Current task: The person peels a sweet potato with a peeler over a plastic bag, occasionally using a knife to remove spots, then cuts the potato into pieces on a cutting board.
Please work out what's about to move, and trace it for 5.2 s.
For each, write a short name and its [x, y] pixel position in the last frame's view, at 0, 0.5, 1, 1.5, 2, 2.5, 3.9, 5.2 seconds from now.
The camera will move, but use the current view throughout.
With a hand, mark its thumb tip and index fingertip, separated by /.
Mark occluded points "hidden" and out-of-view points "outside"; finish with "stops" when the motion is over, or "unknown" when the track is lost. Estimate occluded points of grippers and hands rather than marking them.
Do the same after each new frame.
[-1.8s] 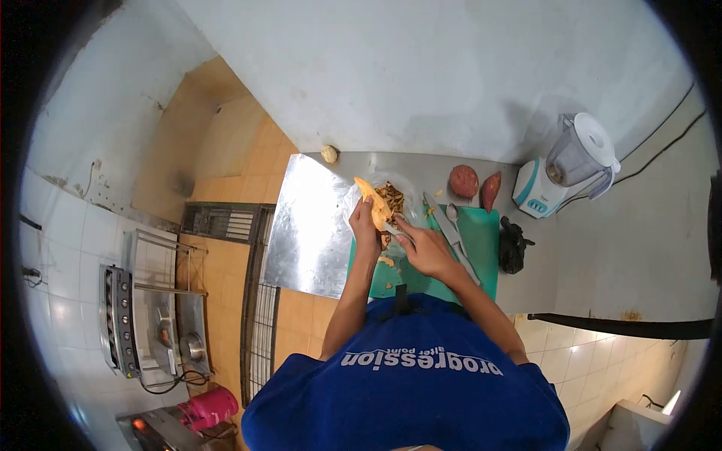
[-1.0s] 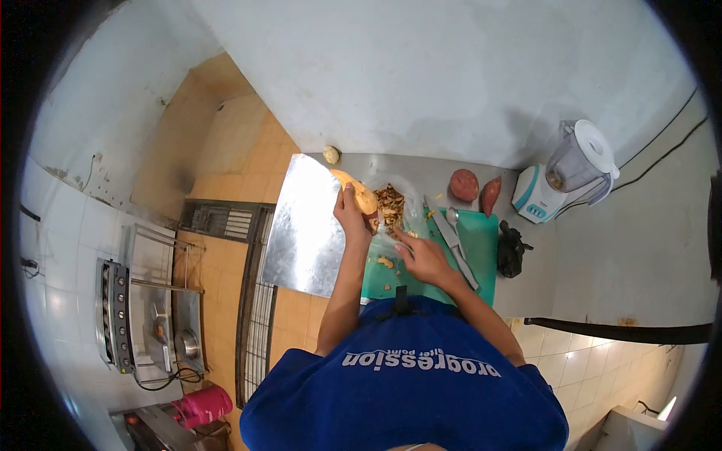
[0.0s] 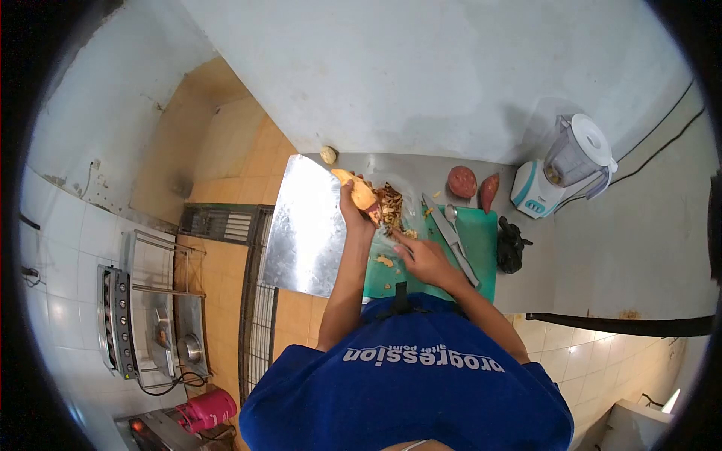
partly peeled sweet potato: [361, 194] [365, 195] [368, 198] [371, 197] [379, 199] [379, 195] [382, 201] [381, 205]
light gray Y-shaped peeler: [397, 240] [397, 240] [390, 228] [390, 227] [391, 207] [395, 210] [398, 220] [399, 227]
left hand: [349, 179]/[353, 171] [353, 180]/[358, 169] [356, 180]/[367, 179] [359, 179]/[368, 179] [374, 183]/[380, 179] [376, 181]/[379, 176] [368, 183]/[380, 183] [363, 185]/[377, 183]
right hand: [398, 244]/[398, 228] [397, 241]/[396, 225] [396, 235]/[395, 216] [397, 229]/[396, 209] [396, 212]/[396, 193] [402, 217]/[401, 193] [402, 225]/[402, 206] [406, 232]/[404, 211]

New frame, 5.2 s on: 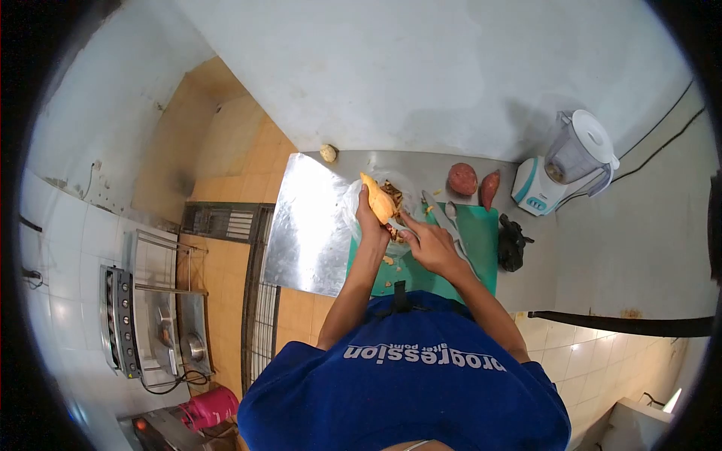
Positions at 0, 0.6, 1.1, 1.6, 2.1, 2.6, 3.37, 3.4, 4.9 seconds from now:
partly peeled sweet potato: [380, 203] [376, 192] [373, 187] [376, 190] [361, 186] [358, 187] [365, 195] [366, 194] [371, 194]
light gray Y-shaped peeler: [398, 225] [396, 209] [394, 210] [392, 208] [400, 234] [399, 245] [399, 204] [398, 202] [401, 233]
left hand: [363, 183]/[376, 181] [360, 172]/[375, 170] [356, 168]/[369, 162] [359, 172]/[374, 166] [337, 168]/[351, 164] [336, 172]/[350, 169] [339, 175]/[356, 174] [341, 176]/[358, 174] [353, 171]/[365, 169]
right hand: [405, 230]/[403, 209] [405, 217]/[403, 197] [401, 215]/[400, 194] [401, 215]/[399, 194] [407, 239]/[407, 223] [403, 245]/[403, 234] [405, 211]/[406, 203] [405, 207]/[406, 198] [408, 238]/[410, 232]

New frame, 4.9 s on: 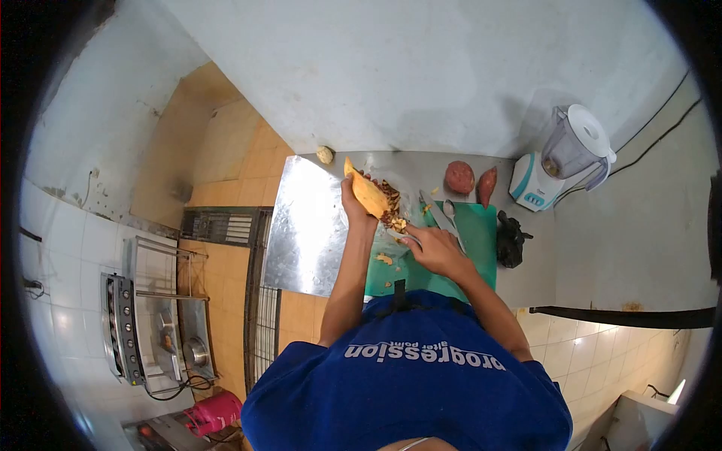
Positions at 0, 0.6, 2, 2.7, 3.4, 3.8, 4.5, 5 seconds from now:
partly peeled sweet potato: [368, 195] [358, 199] [358, 192] [370, 232] [357, 228] [361, 227] [355, 234] [333, 229]
light gray Y-shaped peeler: [399, 233] [393, 225] [397, 231] [404, 217] [416, 234] [409, 232] [437, 242] [430, 250]
left hand: [349, 172]/[361, 170] [339, 178]/[349, 179] [339, 172]/[346, 173] [358, 208]/[365, 210] [355, 205]/[362, 210] [360, 203]/[366, 208] [362, 216]/[363, 217] [342, 226]/[330, 219]
right hand: [406, 238]/[408, 231] [398, 232]/[400, 223] [402, 235]/[402, 215] [405, 221]/[408, 214] [412, 237]/[419, 228] [408, 239]/[414, 225] [430, 246]/[442, 231] [422, 250]/[439, 228]

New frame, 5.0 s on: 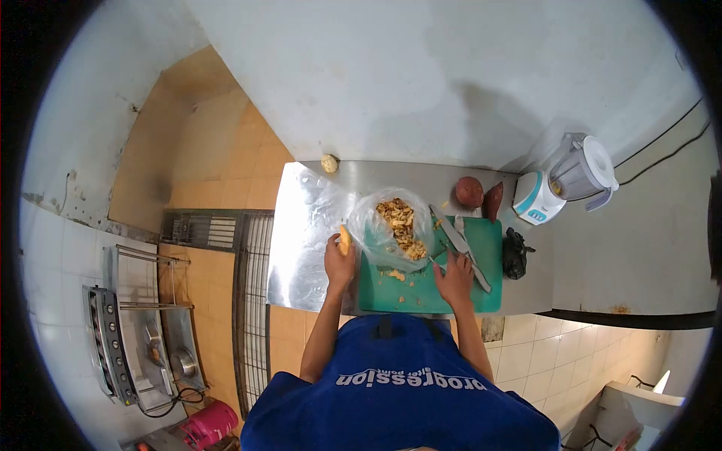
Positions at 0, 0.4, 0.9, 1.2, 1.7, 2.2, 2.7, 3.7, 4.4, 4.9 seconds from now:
clear plastic bag of peels: [396, 228] [396, 224] [405, 175] [406, 179] [413, 170] [407, 177] stops
left hand: [352, 241]/[338, 232] [367, 231]/[355, 215] [368, 159]/[358, 147] [376, 214]/[350, 192] [386, 162]/[369, 164] [406, 222]/[390, 205] [434, 236]/[436, 215] [426, 244]/[431, 237] [438, 248]/[436, 234] [448, 235]/[444, 226]
right hand: [435, 265]/[452, 243] [412, 218]/[423, 202] [447, 163]/[454, 159] [453, 237]/[459, 227] [466, 264]/[476, 257] [468, 258]/[475, 252] [469, 263]/[474, 260] [475, 266]/[477, 258] [454, 267]/[461, 254] [465, 257]/[473, 243]

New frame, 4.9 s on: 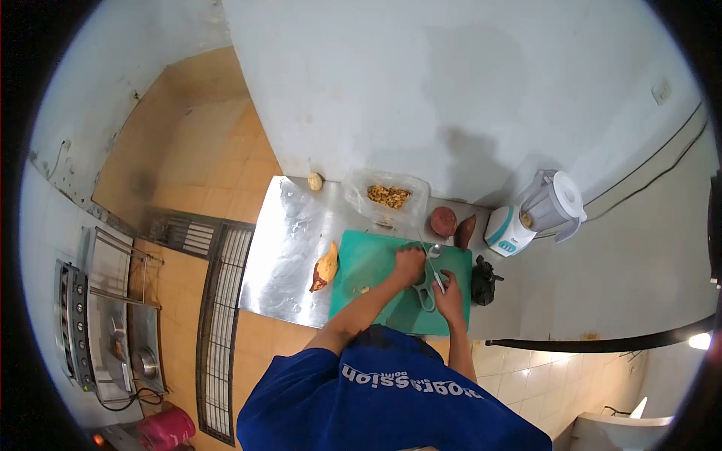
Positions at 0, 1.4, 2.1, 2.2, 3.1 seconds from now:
large steel knife: [434, 272] [404, 286] [421, 284] [422, 284] [398, 311]
left hand: [421, 260]/[417, 252] [379, 305]/[371, 274] [381, 318]/[373, 282] [384, 319]/[377, 281] [360, 284]/[357, 263]
right hand: [435, 280]/[444, 268] [417, 313]/[421, 306] [426, 307]/[431, 302] [426, 305]/[432, 301] [417, 329]/[422, 321]

